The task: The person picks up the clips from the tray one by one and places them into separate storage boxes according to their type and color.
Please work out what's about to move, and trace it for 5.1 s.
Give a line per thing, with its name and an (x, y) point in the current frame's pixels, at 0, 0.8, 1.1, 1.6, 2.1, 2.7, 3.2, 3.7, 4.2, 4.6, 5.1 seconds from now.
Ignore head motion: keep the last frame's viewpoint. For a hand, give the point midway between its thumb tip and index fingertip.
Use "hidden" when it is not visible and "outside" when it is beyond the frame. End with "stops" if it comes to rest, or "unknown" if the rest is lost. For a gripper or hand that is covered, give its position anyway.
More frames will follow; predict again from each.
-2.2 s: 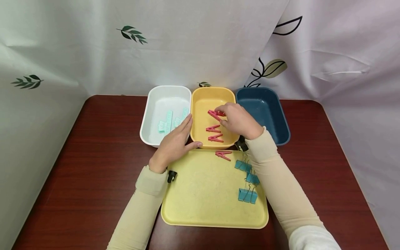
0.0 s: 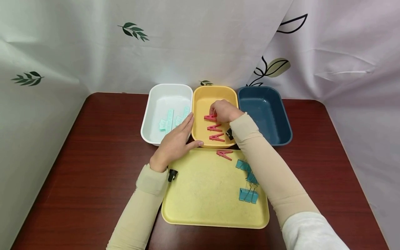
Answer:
right hand: (212, 117) (212, 119) (211, 118) (210, 117) (213, 117) (215, 125) (218, 133) (217, 141) (217, 150) (221, 154) (223, 159)

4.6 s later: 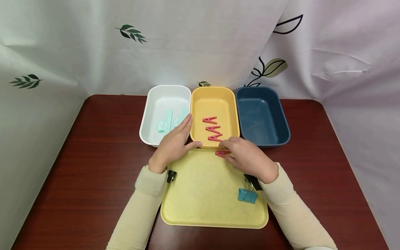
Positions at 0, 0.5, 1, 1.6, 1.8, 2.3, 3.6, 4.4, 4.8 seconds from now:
red clothespin: (222, 154) (222, 154) (222, 154) (218, 159) (218, 159) (215, 158) (212, 160) (211, 160) (210, 157)
right hand: (219, 155) (221, 159) (220, 161) (219, 164) (217, 163) (217, 160) (214, 160) (214, 161) (211, 160)

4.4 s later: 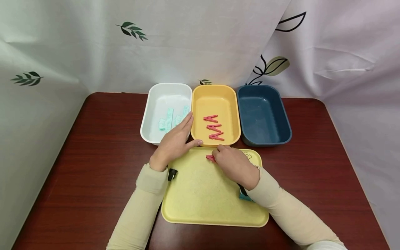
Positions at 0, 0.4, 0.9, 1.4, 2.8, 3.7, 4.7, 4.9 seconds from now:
red clothespin: (212, 158) (211, 156) (211, 152) (213, 146) (215, 125) (215, 115) (212, 106) (212, 105)
right hand: (214, 160) (212, 159) (213, 154) (214, 148) (216, 130) (216, 119) (212, 109) (212, 107)

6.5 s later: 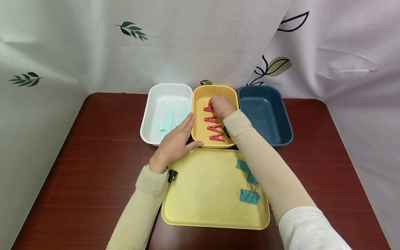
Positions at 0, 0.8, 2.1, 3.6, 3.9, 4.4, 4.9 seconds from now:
right hand: (209, 109) (208, 102) (235, 121) (249, 161) (246, 163) (245, 165) (245, 167)

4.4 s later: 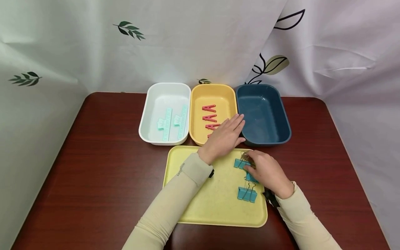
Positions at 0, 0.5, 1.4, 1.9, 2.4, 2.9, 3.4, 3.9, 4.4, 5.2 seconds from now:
teal binder clip: (242, 164) (243, 164) (246, 163) (248, 161) (251, 158) (253, 159) (254, 156) (257, 149) (256, 142) (255, 132)
right hand: (243, 163) (243, 165) (247, 164) (250, 162) (254, 159) (256, 160) (258, 157) (261, 152) (262, 144) (261, 134)

